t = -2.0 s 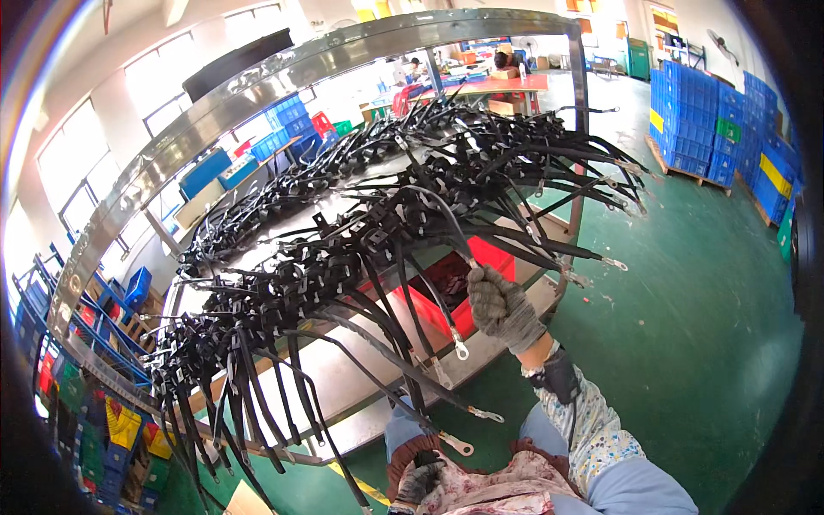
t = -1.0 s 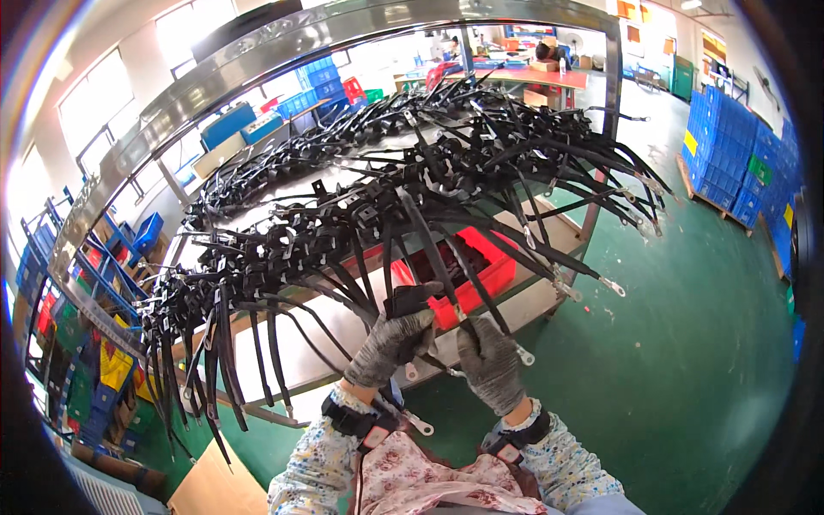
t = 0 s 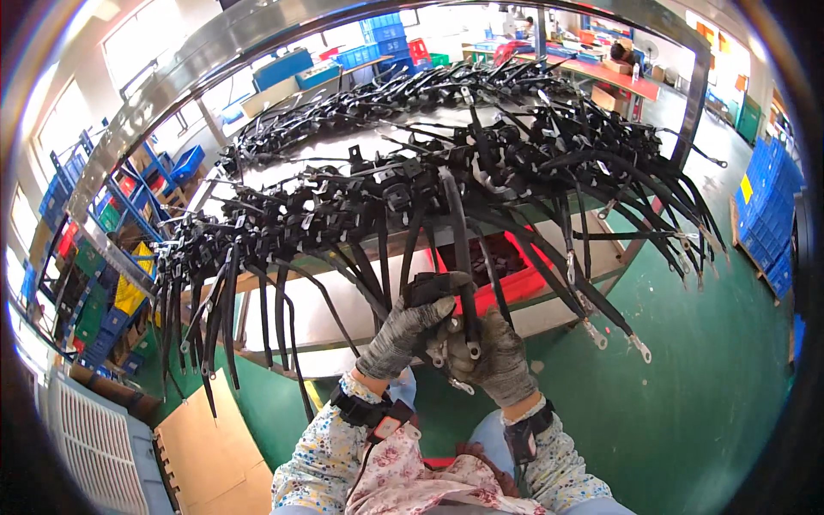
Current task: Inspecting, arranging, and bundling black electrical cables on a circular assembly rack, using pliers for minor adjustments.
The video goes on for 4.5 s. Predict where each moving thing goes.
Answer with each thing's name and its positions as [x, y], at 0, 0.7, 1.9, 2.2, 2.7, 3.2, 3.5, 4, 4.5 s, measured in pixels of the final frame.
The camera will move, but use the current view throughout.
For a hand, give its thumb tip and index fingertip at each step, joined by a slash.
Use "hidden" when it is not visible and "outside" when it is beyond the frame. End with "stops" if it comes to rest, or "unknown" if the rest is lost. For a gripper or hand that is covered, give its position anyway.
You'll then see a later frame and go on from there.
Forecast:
bunch of black heat-shrink sleeves: [427, 288] hidden [405, 439] [379, 432] [347, 362] [346, 363] [353, 370] [353, 378] [348, 380]
thick black cable with ring lug: [460, 242] [462, 245] [464, 260] stops
thin black cable with large ring lug: [332, 309] [332, 309] [332, 309] [332, 309] [354, 347] [343, 351] [344, 345] [342, 343] [336, 341]
right hand: [486, 309]/[459, 326] [476, 290]/[461, 307] [413, 452]/[427, 442] [447, 434]/[450, 424] [418, 445]/[423, 430] [413, 453]/[418, 435] [408, 434]/[419, 418] [392, 415]/[402, 404] [390, 414]/[385, 418]

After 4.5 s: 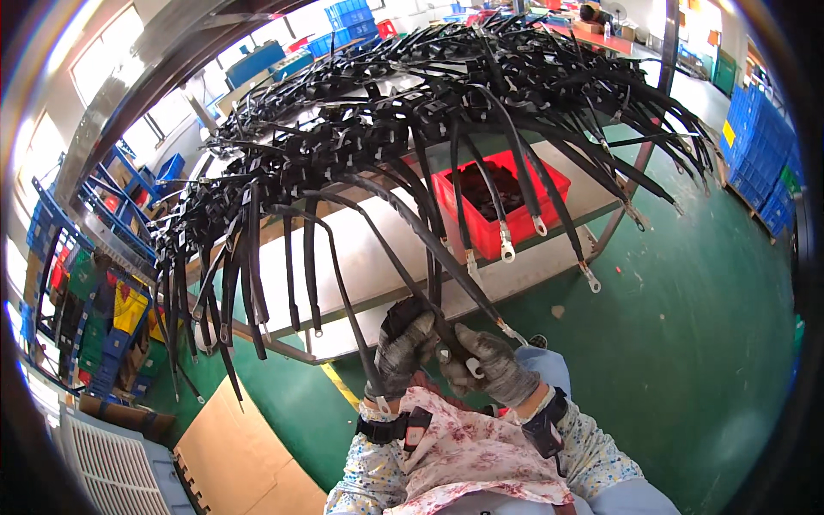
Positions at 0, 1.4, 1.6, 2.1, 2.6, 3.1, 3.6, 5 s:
bunch of black heat-shrink sleeves: [402, 315] [399, 305] [415, 307] [426, 299] [434, 276] [423, 281] [404, 345] [424, 361]
thin black cable with large ring lug: [393, 257] [403, 273] stops
left hand: [427, 318]/[428, 310] [412, 313]/[410, 302] [437, 317]/[439, 303] [443, 314]/[441, 295] [445, 297]/[451, 288] [437, 310]/[437, 290] [414, 348]/[415, 334] [430, 353]/[430, 338]
right hand: [457, 347]/[449, 355] [485, 350]/[479, 347] [480, 365]/[464, 363] [484, 373]/[464, 379] [493, 347]/[459, 351] [471, 341]/[455, 338] [447, 353]/[439, 334] [487, 357]/[472, 346]

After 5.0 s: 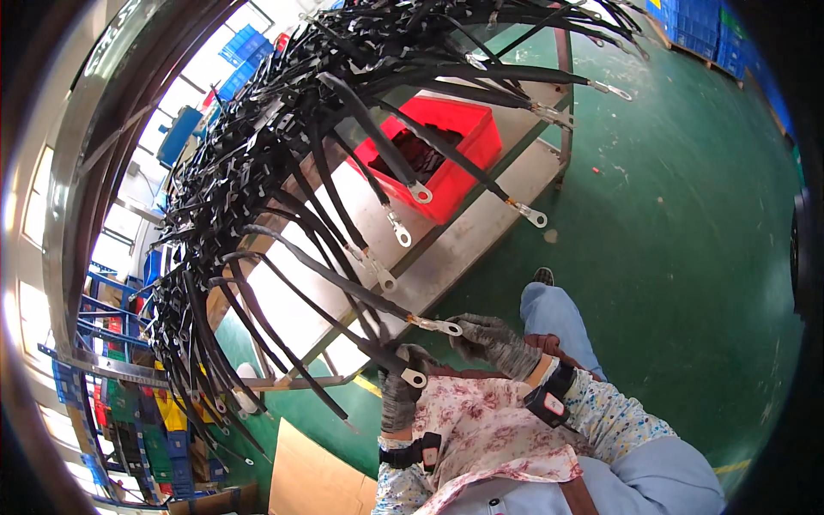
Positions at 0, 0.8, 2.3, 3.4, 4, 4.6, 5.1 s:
bunch of black heat-shrink sleeves: [404, 358] [395, 315] [376, 301] [377, 308] [385, 344] [400, 357] [399, 361]
left hand: [405, 349]/[404, 333] [413, 314]/[418, 297] [397, 303]/[398, 293] [400, 310]/[400, 294] [388, 342]/[397, 331] [416, 358]/[422, 340] [409, 362]/[413, 358]
right hand: [463, 333]/[448, 325] [472, 345]/[461, 341] [458, 326]/[447, 356] [446, 350]/[441, 337] [455, 322]/[459, 297] [438, 299]/[426, 296] [390, 286]/[384, 291]

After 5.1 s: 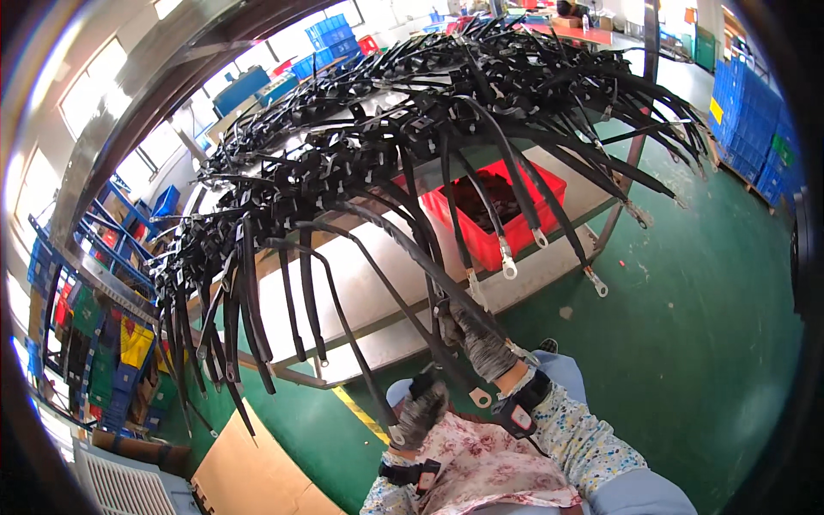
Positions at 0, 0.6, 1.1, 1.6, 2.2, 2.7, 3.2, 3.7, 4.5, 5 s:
bunch of black heat-shrink sleeves: [424, 382] [426, 376] [390, 388] [390, 393] [420, 403] [428, 394] [440, 388] [450, 390] [447, 408] [442, 408]
left hand: [434, 386]/[437, 384] [435, 377]/[443, 388] [404, 379]/[414, 388] [399, 391]/[407, 386] [432, 407]/[440, 403] [434, 394]/[443, 390] [444, 388]/[457, 385] [464, 390]/[472, 384] [455, 408]/[463, 409] [452, 410]/[460, 408]
right hand: [450, 309]/[439, 312] [454, 311]/[441, 301] [454, 278]/[442, 282] [434, 290]/[423, 278] [445, 301]/[432, 277] [478, 356]/[458, 355] [456, 420]/[454, 395] [494, 368]/[493, 358] [485, 326]/[467, 315] [484, 289]/[467, 294]

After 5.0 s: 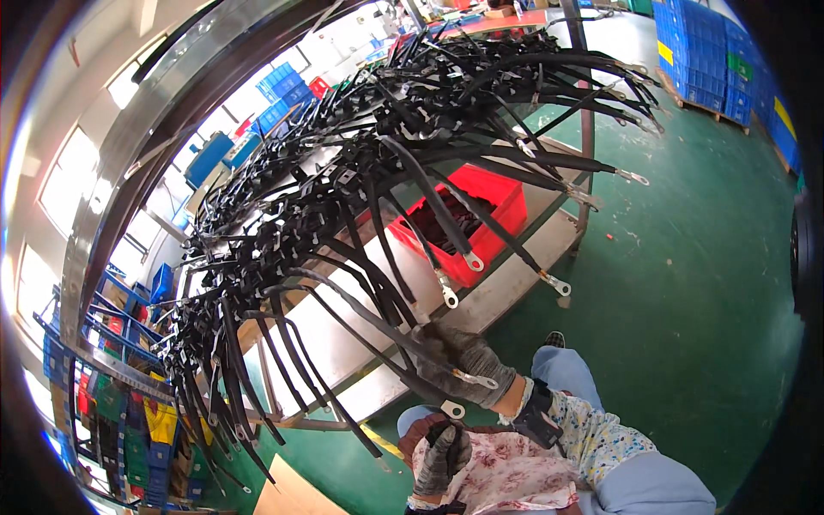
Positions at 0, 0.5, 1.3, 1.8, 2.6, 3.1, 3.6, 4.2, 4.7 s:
bunch of black heat-shrink sleeves: [440, 431] [439, 433] [445, 428] [441, 421] [442, 415] [434, 412] [410, 437] [395, 449] [405, 443]
black cable with flat ring lug: [389, 257] [406, 247] [409, 254] [404, 266] [397, 260] stops
left hand: [449, 432]/[459, 428] [449, 434]/[458, 430] [449, 424]/[462, 429] [441, 418]/[457, 418] [461, 419]/[461, 402] [444, 414]/[463, 403] [413, 446]/[450, 426] [398, 456]/[429, 443] [408, 454]/[438, 437]
right hand: [443, 318]/[426, 327] [437, 315]/[440, 303] [455, 299]/[439, 306] [454, 308]/[439, 319] [465, 423]/[467, 403] [519, 394]/[505, 386] [491, 421]/[488, 406] [464, 391]/[469, 379] [458, 359]/[451, 389]

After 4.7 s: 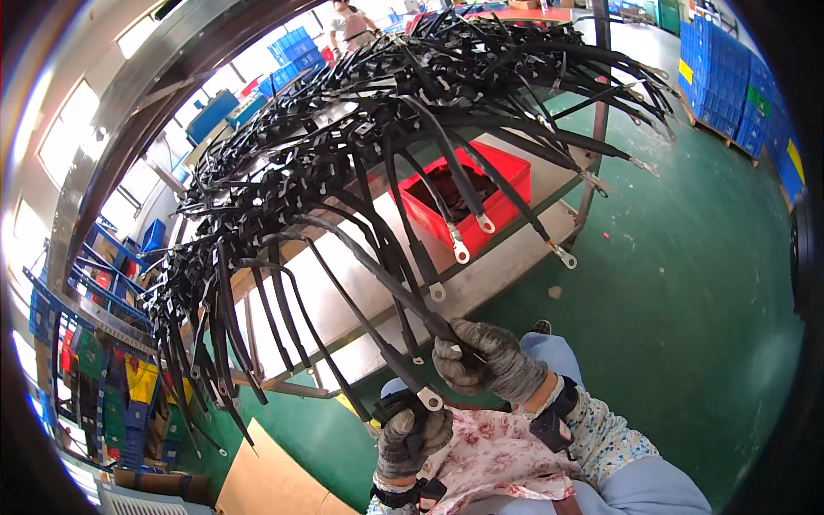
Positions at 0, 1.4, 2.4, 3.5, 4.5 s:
bunch of black heat-shrink sleeves: [397, 407] [439, 411] [430, 406] [427, 398] [458, 380]
left hand: [400, 418]/[430, 404] [449, 412]/[455, 414] [439, 406]/[449, 404] [433, 394]/[447, 396] [458, 371]/[471, 377]
right hand: [460, 321]/[450, 351] [492, 270]/[470, 280] [480, 249]/[462, 266] [480, 218]/[466, 242] [560, 299]/[553, 297]

